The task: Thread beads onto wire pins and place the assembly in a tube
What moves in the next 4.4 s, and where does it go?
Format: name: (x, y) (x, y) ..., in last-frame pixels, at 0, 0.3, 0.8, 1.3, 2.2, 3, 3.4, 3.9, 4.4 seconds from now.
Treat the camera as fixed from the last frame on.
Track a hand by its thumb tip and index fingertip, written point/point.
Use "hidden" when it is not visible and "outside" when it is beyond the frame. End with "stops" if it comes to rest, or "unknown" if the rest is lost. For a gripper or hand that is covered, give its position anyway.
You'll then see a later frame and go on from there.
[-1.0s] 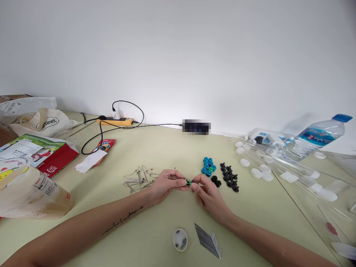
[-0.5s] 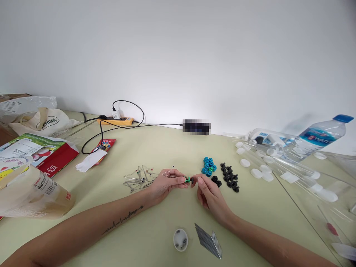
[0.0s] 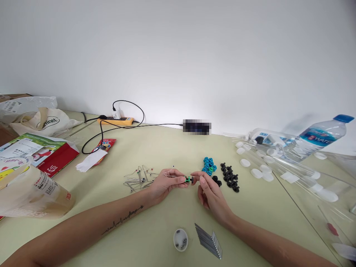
wire pin with green and black beads: (189, 179) (189, 179) (189, 180) (189, 179) (189, 183) (189, 184) (190, 185) (188, 180) (184, 171)
left hand: (186, 179)/(185, 178) (186, 179)/(185, 178) (186, 179)/(184, 178) (186, 178)/(184, 178) (187, 182)/(186, 180) (187, 183)/(186, 181) (188, 184)/(186, 182) (186, 179)/(185, 178) (181, 171)/(180, 170)
right hand: (200, 178)/(192, 178) (200, 177)/(191, 177) (201, 177)/(191, 177) (201, 177)/(192, 177) (194, 182)/(195, 190) (194, 182)/(195, 193) (196, 180)/(196, 197) (200, 178)/(191, 181) (201, 178)/(193, 175)

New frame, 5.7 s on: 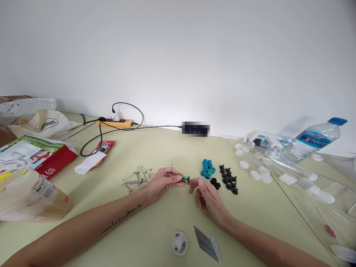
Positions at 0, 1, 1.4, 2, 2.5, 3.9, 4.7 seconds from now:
wire pin with green and black beads: (185, 179) (185, 180) (187, 185) (187, 187) (180, 175) (190, 166) (187, 174)
clear plastic tube with white base: hidden hidden hidden hidden hidden (184, 180) (177, 186)
left hand: (182, 177)/(181, 177) (182, 179)/(181, 177) (186, 188)/(185, 183) (189, 193)/(188, 189) (184, 181)/(186, 182) (185, 174)/(182, 158) (186, 181)/(190, 172)
right hand: (199, 180)/(189, 182) (199, 180)/(189, 191) (192, 185)/(191, 192) (198, 186)/(201, 202) (257, 168)/(263, 173) (215, 153)/(202, 157) (203, 163)/(194, 165)

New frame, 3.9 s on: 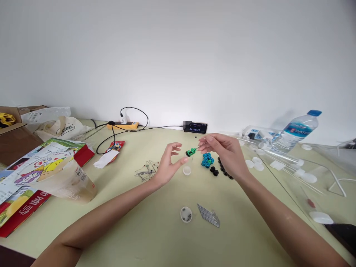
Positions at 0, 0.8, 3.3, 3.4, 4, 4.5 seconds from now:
wire pin with green and black beads: (191, 152) (189, 162) (187, 177) stops
clear plastic tube with white base: (187, 163) (182, 171) (188, 171) stops
left hand: (188, 158)/(185, 147) (189, 166)/(192, 160) (160, 157)/(165, 157) (160, 157)/(165, 157) (157, 161)/(160, 163) (155, 161)/(159, 163)
right hand: (208, 137)/(200, 142) (201, 150)/(195, 152) unknown

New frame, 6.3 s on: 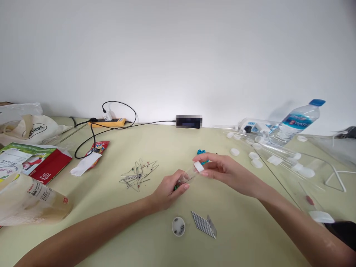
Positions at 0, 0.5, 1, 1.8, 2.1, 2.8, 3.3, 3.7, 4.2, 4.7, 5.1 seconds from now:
wire pin with green and black beads: (177, 186) (177, 189) (205, 166) (225, 142) (176, 195) (112, 187) (122, 196) (120, 196) (122, 197) (143, 201) (164, 196)
clear plastic tube with white base: (186, 177) (189, 181) (214, 157) (234, 135) (182, 183) (107, 177) (118, 187) (118, 187) (119, 187) (143, 194) (167, 187)
white tube cap: (199, 167) (201, 173) (228, 141) (247, 123) (193, 166) hidden hidden hidden hidden (193, 177) (193, 166)
left hand: (188, 185)/(187, 184) (190, 187)/(190, 185) (192, 188)/(194, 173) (190, 182)/(191, 174) (193, 197)/(188, 175) (100, 157)/(117, 162) (116, 165)/(129, 172) (115, 164)/(129, 171) (120, 166)/(133, 174) (150, 184)/(155, 179) (174, 183)/(175, 176)
right hand: (202, 171)/(194, 164) (206, 178)/(197, 171) (221, 150)/(216, 135) (241, 127)/(241, 119) (188, 170)/(190, 165) (163, 171)/(161, 177) (206, 208)/(209, 218) (204, 210)/(207, 220) (206, 208)/(207, 217) (183, 183)/(184, 189) (173, 165)/(174, 171)

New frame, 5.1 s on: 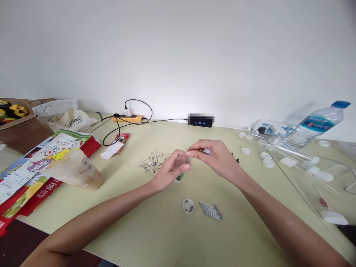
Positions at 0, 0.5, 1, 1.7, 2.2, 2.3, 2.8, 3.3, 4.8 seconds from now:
wire pin with green and black beads: (180, 177) (186, 180) (185, 179) (184, 180) (181, 183) (181, 183) (181, 187) (179, 187) (163, 146)
clear plastic tube with white base: (183, 168) (193, 168) (190, 167) (188, 173) (188, 174) (187, 174) (187, 176) (184, 175) (162, 138)
white tube cap: (207, 151) (204, 154) (199, 151) (199, 156) (198, 159) (198, 159) (196, 157) (194, 154) (161, 121)
left hand: (190, 165)/(190, 161) (197, 163)/(203, 163) (196, 162)/(203, 158) (195, 167)/(196, 171) (196, 166)/(200, 169) (196, 166)/(201, 169) (197, 164)/(195, 177) (193, 158)/(195, 172) (165, 129)/(165, 128)
right hand: (191, 149)/(190, 156) (200, 137)/(191, 142) (201, 135)/(184, 144) (188, 154)/(178, 162) (198, 146)/(178, 154) (196, 146)/(178, 157) (199, 143)/(187, 160) (197, 146)/(183, 154) (213, 139)/(204, 128)

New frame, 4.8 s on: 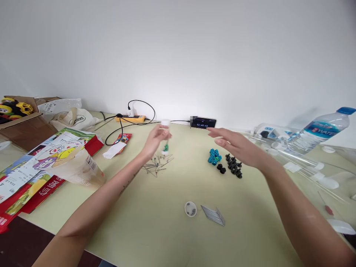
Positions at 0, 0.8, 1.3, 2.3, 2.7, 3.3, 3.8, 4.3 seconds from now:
wire pin with green and black beads: (166, 148) (145, 138) stops
clear plastic tube with white base: (165, 139) (143, 133) stops
white tube cap: (165, 123) (140, 123) stops
round black bead: hidden hidden hidden hidden (219, 167) (189, 182) stops
left hand: (168, 131)/(169, 130) (154, 137)/(143, 126) (166, 157)/(169, 151) (191, 213)/(190, 194) (197, 231)/(191, 210) (188, 190)/(185, 187) (185, 184)/(184, 184) (168, 160)/(170, 162)
right hand: (217, 142)/(208, 131) (268, 143)/(269, 143) (256, 142)/(261, 143) (218, 151)/(222, 155) (227, 170)/(230, 172) (206, 175)/(213, 178) (212, 158)/(209, 160) unknown

